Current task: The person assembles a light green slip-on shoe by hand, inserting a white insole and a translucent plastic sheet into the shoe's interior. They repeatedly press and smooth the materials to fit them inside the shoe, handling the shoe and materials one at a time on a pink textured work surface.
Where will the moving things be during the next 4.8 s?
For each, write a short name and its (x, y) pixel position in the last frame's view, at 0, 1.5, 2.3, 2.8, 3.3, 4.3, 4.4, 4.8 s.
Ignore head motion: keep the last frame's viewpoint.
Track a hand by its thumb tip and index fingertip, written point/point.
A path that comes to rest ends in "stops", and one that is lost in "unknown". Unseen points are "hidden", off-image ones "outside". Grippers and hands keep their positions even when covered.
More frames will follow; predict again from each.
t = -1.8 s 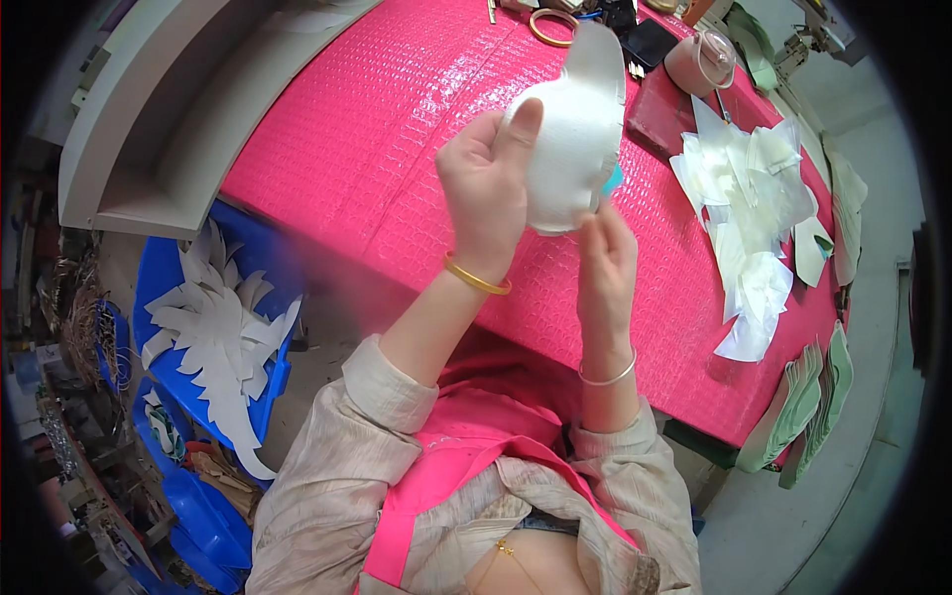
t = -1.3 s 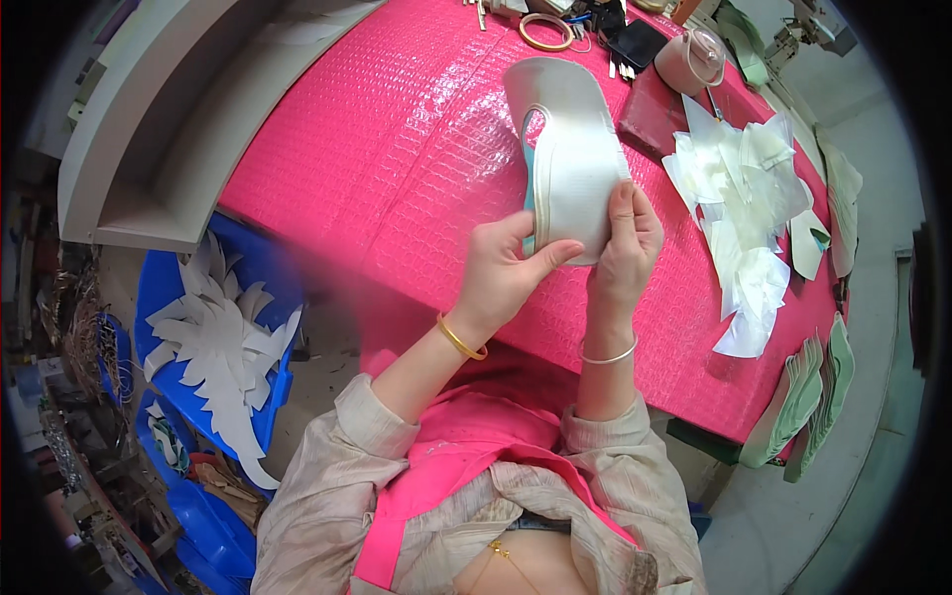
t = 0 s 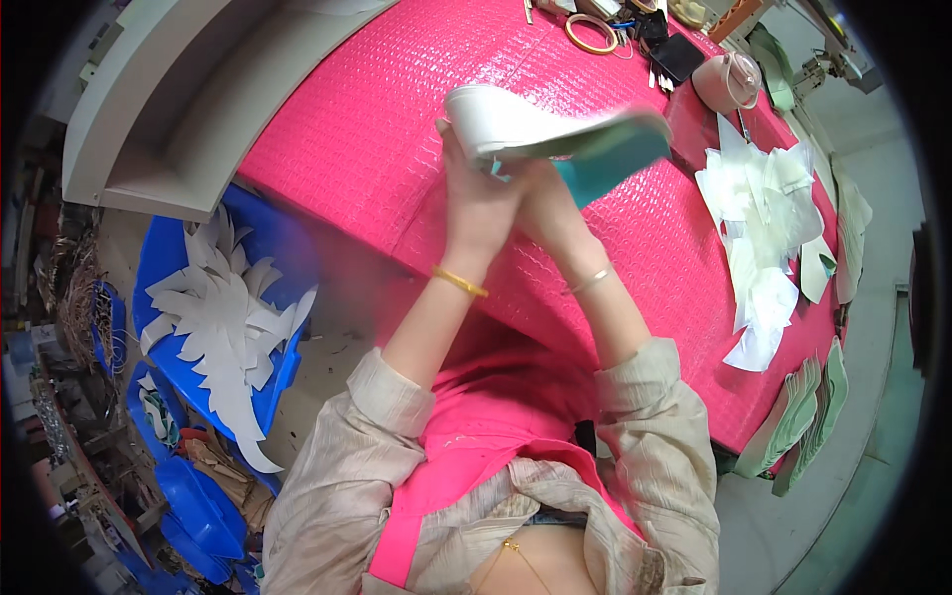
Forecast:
light green shoe upper with teal and white backing: (550, 137) (638, 130) (616, 204) (557, 218) (565, 185) (518, 203) stops
left hand: (523, 154)/(470, 113) (656, 224)/(669, 187) (529, 208)/(566, 206) (580, 282)/(584, 262) (580, 235)/(573, 233) (543, 240)/(530, 233) (538, 238)/(526, 237) (539, 269)/(553, 244)
right hand: (494, 183)/(486, 163) (725, 104)/(690, 113) (634, 189)/(660, 184) (559, 248)/(548, 175) (641, 242)/(639, 234) (578, 238)/(586, 220) stops

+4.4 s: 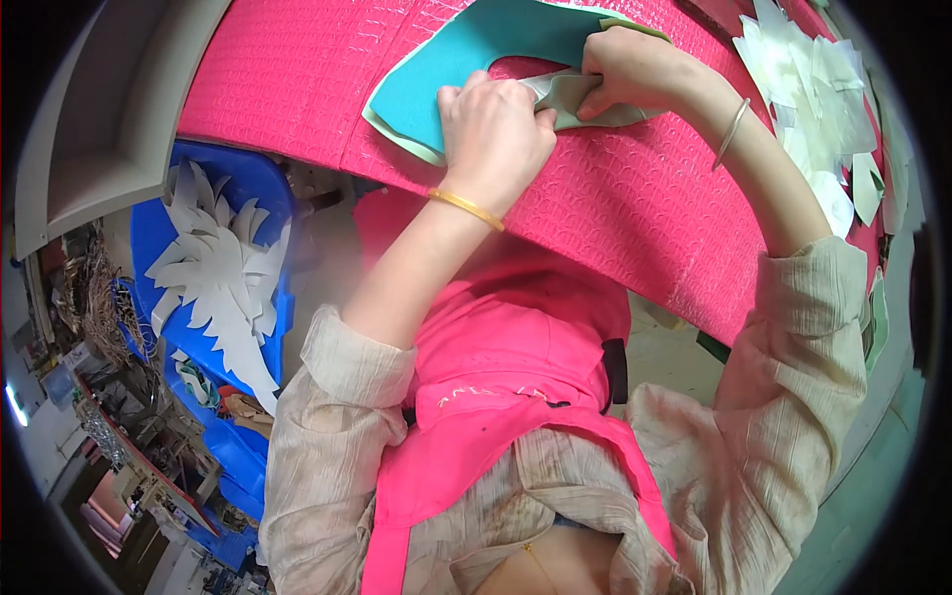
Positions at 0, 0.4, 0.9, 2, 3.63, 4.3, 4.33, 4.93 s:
light green shoe upper with teal and white backing: (506, 77) (506, 73) (508, 74) (622, 54) (692, 61) (631, 68) stops
left hand: (540, 116)/(523, 115) (545, 154)/(559, 121) (591, 164)/(601, 125) (653, 135)/(659, 108) (602, 138)/(595, 134) (557, 158)/(575, 135) (558, 158)/(577, 136) (569, 169)/(596, 139)
right hand: (594, 112)/(605, 89) (592, 108)/(596, 88) (617, 101)/(607, 85) (683, 71)/(668, 43) (707, 123)/(696, 106) (602, 109)/(607, 99) (606, 112)/(610, 100) (613, 105)/(616, 80)

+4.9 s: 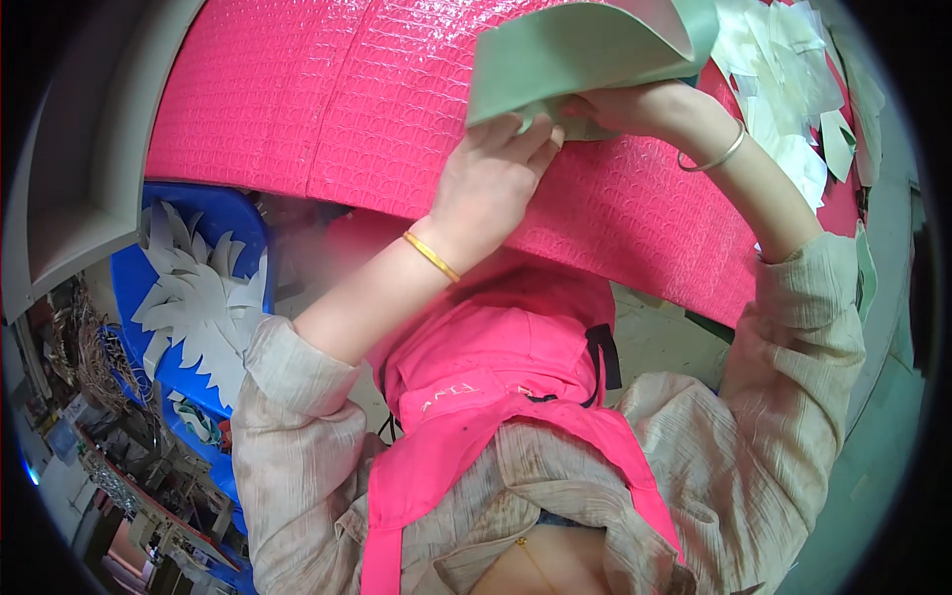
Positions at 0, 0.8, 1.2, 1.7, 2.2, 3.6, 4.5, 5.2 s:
light green shoe upper with teal and white backing: (583, 59) (578, 65) (570, 75) (565, 62) (557, 58) (562, 56) (663, 87) (553, 105)
left hand: (530, 167)/(553, 134) (532, 183)/(538, 148) (548, 185)/(556, 144) (585, 174)/(591, 129) (610, 163)/(609, 115) (538, 185)/(544, 160) (671, 232)/(679, 219) (506, 15)/(463, 25)
right hand: (567, 97)/(568, 71) (581, 126)/(553, 85) (568, 117)/(558, 91) (595, 98)/(574, 77) (589, 79)/(591, 73) (631, 173)/(632, 169) (734, 192)/(721, 137) (606, 159)/(602, 151)

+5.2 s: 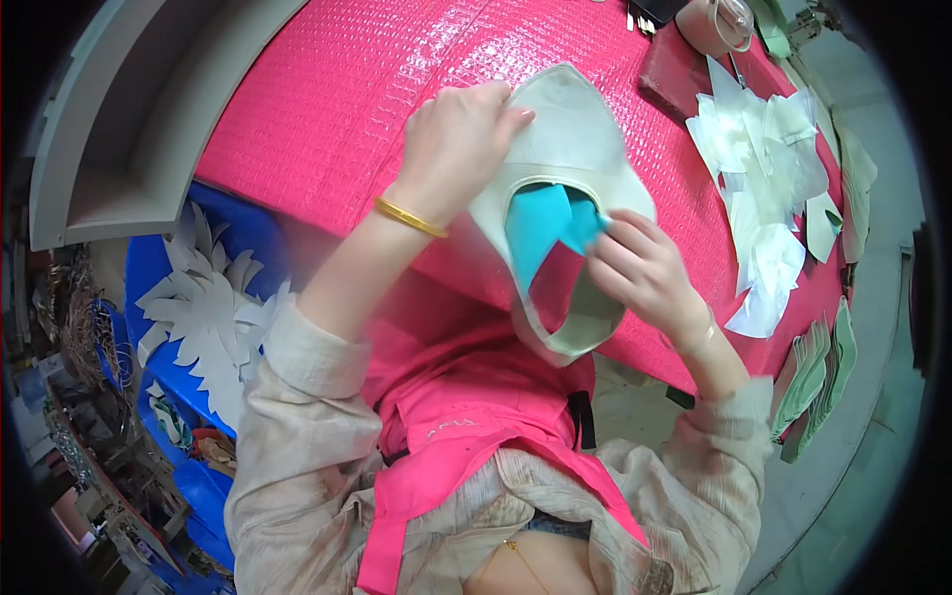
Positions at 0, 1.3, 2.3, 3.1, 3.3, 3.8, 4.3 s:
light green shoe upper with teal and white backing: (562, 201) (517, 228) (522, 266) (535, 254) (536, 253) (535, 239) (575, 241)
left hand: (539, 121)/(504, 123) (474, 188)/(472, 174) (508, 292)/(508, 248) (519, 235)/(525, 199) (527, 229)/(537, 195) (525, 321)/(527, 299) (541, 257)/(544, 220)
right hand: (598, 248)/(595, 242) (567, 180)/(563, 167) (508, 206)/(495, 186) (542, 182)/(533, 160) (541, 180)/(532, 157) (563, 182)/(566, 172) (565, 184)/(560, 160)

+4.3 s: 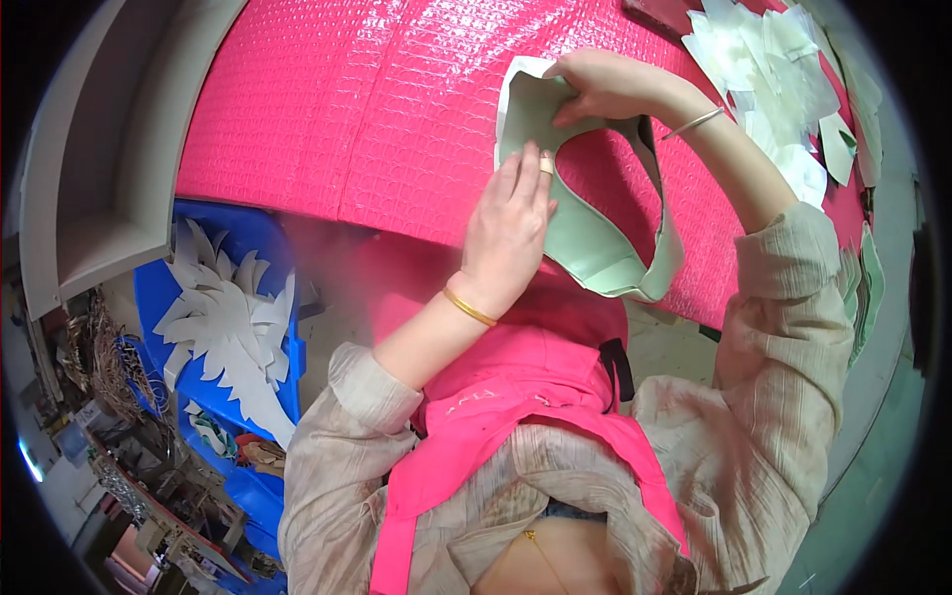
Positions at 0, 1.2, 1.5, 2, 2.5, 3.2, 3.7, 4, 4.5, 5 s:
light green shoe upper with teal and white backing: (583, 181) (591, 177) (594, 172) (592, 194) (591, 215) (585, 194) (594, 188) (595, 186) (591, 188) (573, 208)
left hand: (548, 205)/(545, 163) (583, 160)/(585, 136) (584, 154)/(579, 142) (651, 122)/(652, 118) (637, 136)/(635, 119) (565, 195)/(568, 155) (584, 182)/(587, 148) (587, 182)/(592, 148) (599, 186)/(615, 156) (581, 203)/(608, 180)
right hand: (562, 122)/(551, 97) (634, 128)/(620, 94) (639, 145)/(633, 120) (636, 171)/(631, 159) (624, 197)/(618, 180) (585, 123)/(607, 114) (615, 138)/(623, 113) (619, 143)/(622, 109) (667, 168)/(664, 119) (640, 258)/(617, 199)

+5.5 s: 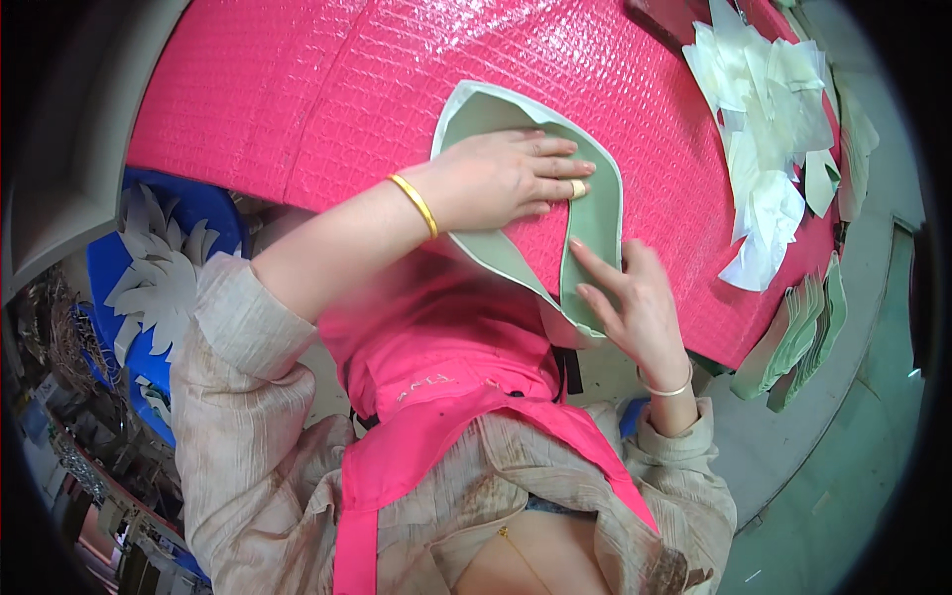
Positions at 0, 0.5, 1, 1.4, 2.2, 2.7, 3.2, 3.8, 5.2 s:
light green shoe upper with teal and white backing: (535, 208) (531, 188) (545, 181) (530, 145) (538, 98) (564, 145) (535, 143) (612, 161) (590, 134)
left hand: (546, 209)/(582, 187) (519, 129)/(540, 87) (442, 180)/(458, 118) (491, 94)/(512, 99) (496, 9)/(511, 68) (566, 17)/(536, 58) (577, 7)/(567, 45) (624, 196)/(603, 198) (566, 182)/(569, 141)
right hand: (604, 289)/(586, 236) (543, 180)/(554, 107) (562, 309)/(564, 232) (693, 184)/(702, 135) (519, 134)/(544, 164) (530, 215)/(546, 231) (565, 315)/(596, 252) (685, 134)/(664, 128) (611, 281)/(622, 255)

